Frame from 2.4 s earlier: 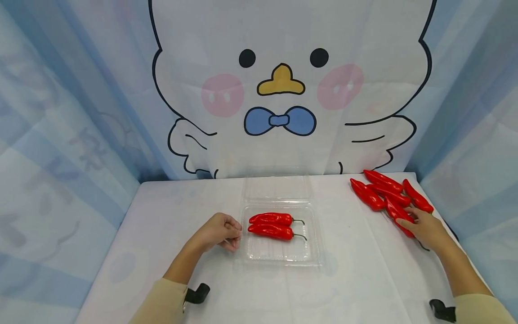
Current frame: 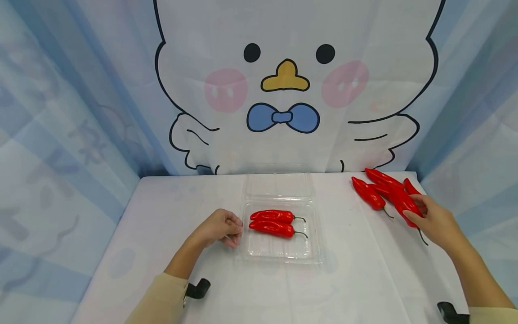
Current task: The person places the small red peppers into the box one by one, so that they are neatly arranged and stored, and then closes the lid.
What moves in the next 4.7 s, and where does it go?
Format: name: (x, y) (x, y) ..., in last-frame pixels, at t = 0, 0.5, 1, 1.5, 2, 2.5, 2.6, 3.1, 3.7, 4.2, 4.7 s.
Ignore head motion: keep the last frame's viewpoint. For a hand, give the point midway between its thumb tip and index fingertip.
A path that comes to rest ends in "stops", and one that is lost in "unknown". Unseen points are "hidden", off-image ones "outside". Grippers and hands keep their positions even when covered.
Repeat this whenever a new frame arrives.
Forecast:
small red pepper: (405, 207) (395, 202) (375, 201) (350, 202) (328, 204) (311, 205) (308, 206) (293, 214) (277, 226) (272, 232) (270, 236)
right hand: (406, 206) (392, 202) (375, 201) (353, 204) (333, 207) (316, 209) (312, 210) (298, 217) (283, 229) (277, 234) (276, 238)

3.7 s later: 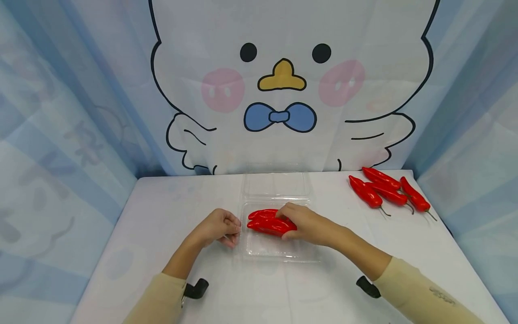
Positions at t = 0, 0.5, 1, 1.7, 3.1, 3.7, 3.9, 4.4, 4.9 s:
small red pepper: (275, 225) (270, 232) (269, 235) (268, 238) (268, 237) (267, 238) (267, 238) (269, 238) (271, 240)
right hand: (281, 229) (276, 234) (274, 238) (272, 240) (272, 240) (273, 240) (273, 240) (275, 239) (281, 234)

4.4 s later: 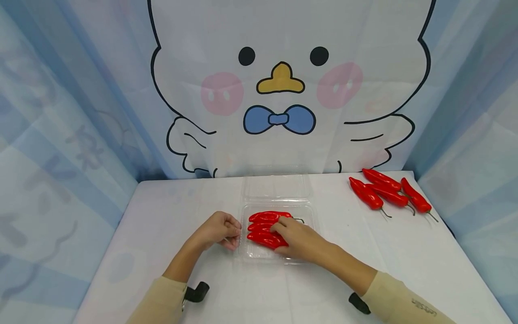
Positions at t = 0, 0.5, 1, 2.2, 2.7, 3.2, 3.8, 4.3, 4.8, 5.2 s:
right hand: (275, 241) (281, 236) (303, 218) (360, 189) (367, 189) (367, 193) (366, 195) stops

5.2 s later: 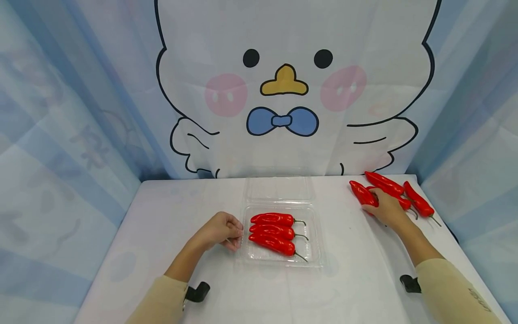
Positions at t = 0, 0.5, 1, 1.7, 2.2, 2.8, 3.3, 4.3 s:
small red pepper: (364, 196) (366, 196) (369, 199) (363, 200) (354, 200) (339, 201) (324, 206) (291, 222)
right hand: (367, 200) (368, 201) (371, 203) (366, 205) (357, 205) (343, 206) (328, 210) (295, 227)

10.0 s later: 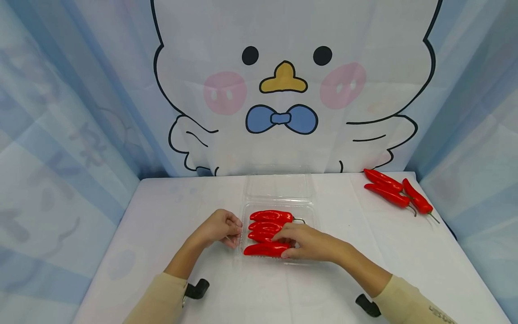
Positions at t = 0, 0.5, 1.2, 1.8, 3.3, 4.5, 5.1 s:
right hand: (278, 249) (282, 242) (303, 223) (334, 204) (386, 192) (388, 197) (389, 197)

